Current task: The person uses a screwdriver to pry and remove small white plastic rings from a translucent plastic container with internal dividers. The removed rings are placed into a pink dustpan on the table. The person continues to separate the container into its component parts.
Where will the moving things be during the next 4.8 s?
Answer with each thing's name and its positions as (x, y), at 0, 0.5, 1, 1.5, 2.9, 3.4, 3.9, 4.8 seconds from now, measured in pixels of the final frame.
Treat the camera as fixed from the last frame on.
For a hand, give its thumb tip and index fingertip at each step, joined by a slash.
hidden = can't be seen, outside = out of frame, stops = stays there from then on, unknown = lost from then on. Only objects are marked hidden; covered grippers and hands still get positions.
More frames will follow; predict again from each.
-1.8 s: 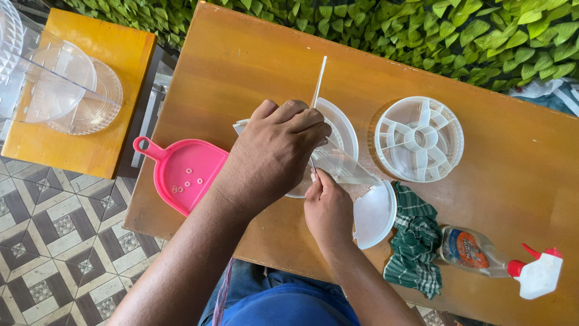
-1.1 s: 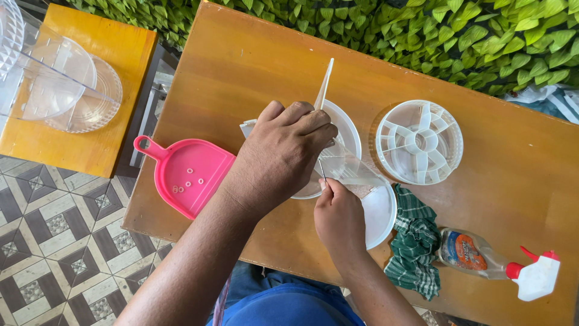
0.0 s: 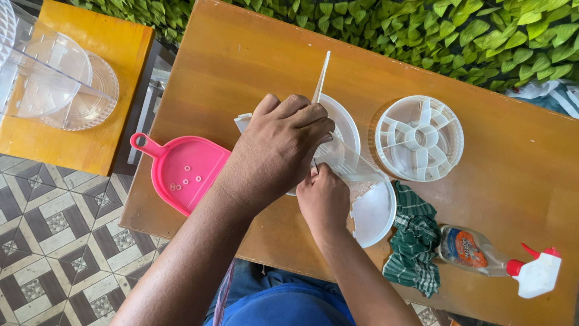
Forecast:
translucent organizer base with three dividers: (313, 150) (313, 149) (305, 140) stops
small yellow-handled screwdriver: (317, 170) (324, 195) (325, 223) (315, 239) (314, 248) (320, 239) (318, 238) (341, 198)
left hand: (316, 146)/(328, 133) (316, 140)/(328, 125) (317, 198)/(316, 192) (305, 232)/(298, 243) (231, 211)/(230, 199) (239, 222)/(240, 205) (237, 221)/(237, 209) (324, 182)/(344, 144)
right hand: (309, 168)/(313, 180) (318, 189)/(315, 207) (316, 219)/(320, 233) (300, 243)/(327, 256) (308, 242)/(321, 252) (322, 229)/(328, 239) (318, 239)/(326, 238) (340, 203)/(343, 195)

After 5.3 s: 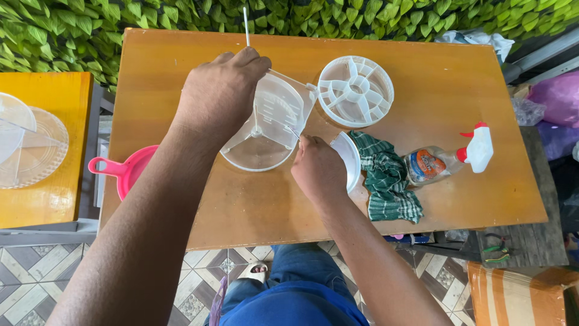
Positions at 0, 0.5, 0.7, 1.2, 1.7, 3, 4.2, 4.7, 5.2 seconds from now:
small yellow-handled screwdriver: (301, 140) (301, 141) (300, 141) (298, 138) (298, 136) (296, 188) (323, 192) (378, 170) (387, 183)
left hand: (245, 80)/(259, 73) (242, 79)/(259, 72) (241, 81)/(260, 72) (239, 81)/(261, 76) (240, 84)/(262, 77) (249, 122)/(250, 85) (158, 194)/(138, 178) (224, 218)/(218, 198) (260, 185)/(253, 159)
right hand: (303, 147)/(304, 145) (303, 151)/(304, 144) (302, 150)/(302, 145) (299, 147)/(298, 144) (297, 138)/(303, 136) (275, 180)/(289, 194) (316, 194)/(319, 186) (378, 171)/(380, 163) (312, 119)/(310, 123)

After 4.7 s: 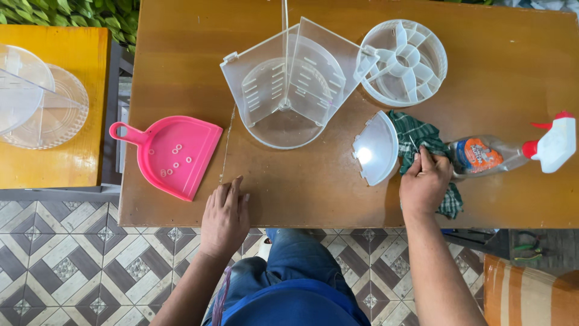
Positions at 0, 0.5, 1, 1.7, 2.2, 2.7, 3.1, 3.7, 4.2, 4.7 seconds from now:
translucent organizer base with three dividers: (287, 86) (287, 86) (287, 86) (295, 74) (289, 79) (289, 79) (285, 85) (289, 59) (282, 59) (284, 58)
small yellow-handled screwdriver: (419, 154) (428, 168) stops
translucent fan-shaped shelf: (316, 68) (316, 68) (315, 58) (336, 44) (378, 126) (376, 126) (376, 134) (396, 85) stops
left hand: (246, 197)/(240, 176) (285, 163)/(279, 134) (287, 161)/(280, 133) (315, 64)/(305, 35) (302, 89)/(311, 45) (284, 159)/(276, 133) (277, 163)/(274, 140) (280, 160)/(284, 152) (278, 156)/(283, 148) (270, 142)/(272, 139)
right hand: (419, 155)/(422, 147) (349, 91)/(345, 95) (331, 85)/(329, 85) (343, 79)/(340, 79) (382, 160)/(393, 144) (383, 161)/(393, 148) (381, 170)/(387, 167) (330, 153)/(343, 102) (329, 139)/(323, 111) (339, 134)/(332, 108)

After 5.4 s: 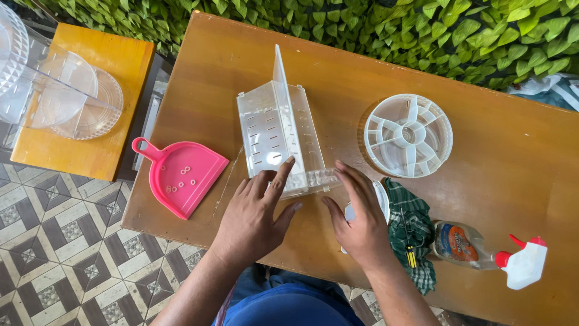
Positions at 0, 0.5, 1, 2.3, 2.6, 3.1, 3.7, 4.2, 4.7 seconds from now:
translucent organizer base with three dividers: (282, 138) (281, 141) (276, 137) (276, 140) (281, 147) (284, 146) (284, 143) (285, 149) (285, 149)
small yellow-handled screwdriver: (410, 255) (417, 257) (415, 238) (321, 211) (318, 201) (319, 195) (317, 209) (304, 244) (308, 243)
left hand: (296, 206)/(289, 158) (280, 184)/(284, 148) (281, 186)/(288, 153) (301, 192)/(310, 160) (300, 196)/(308, 164) (304, 198)/(311, 166) (303, 195)/(308, 160) (286, 248)/(294, 228) (246, 239)/(254, 233)
right hand: (326, 200)/(338, 172) (409, 252)/(416, 242) (410, 240)/(414, 231) (321, 219)/(320, 208) (318, 203)/(315, 201) (319, 190)/(317, 217) (317, 205)/(315, 231) (301, 240)/(310, 266) (305, 242)/(310, 264)

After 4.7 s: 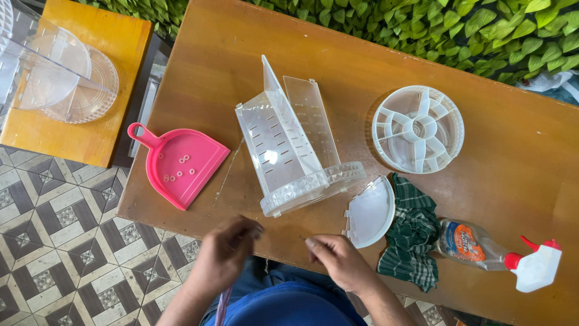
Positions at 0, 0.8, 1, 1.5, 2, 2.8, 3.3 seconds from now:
translucent organizer base with three dividers: (293, 145) (293, 145) (293, 145) (289, 146) (289, 144) (287, 143) (280, 141)
small yellow-handled screwdriver: (314, 243) (314, 221) (302, 227) (283, 231) (283, 232) (281, 249) (281, 230)
left hand: (250, 237)/(258, 231) (182, 179)/(179, 181) (186, 181)/(183, 178) (269, 224)/(265, 197) (266, 222)/(266, 197) stops
right hand: (310, 241)/(315, 263) (312, 220)/(310, 238) (298, 225)/(299, 242) (283, 230)/(285, 250) (280, 230)/(277, 248) (276, 230)/(271, 249) (278, 226)/(277, 234)

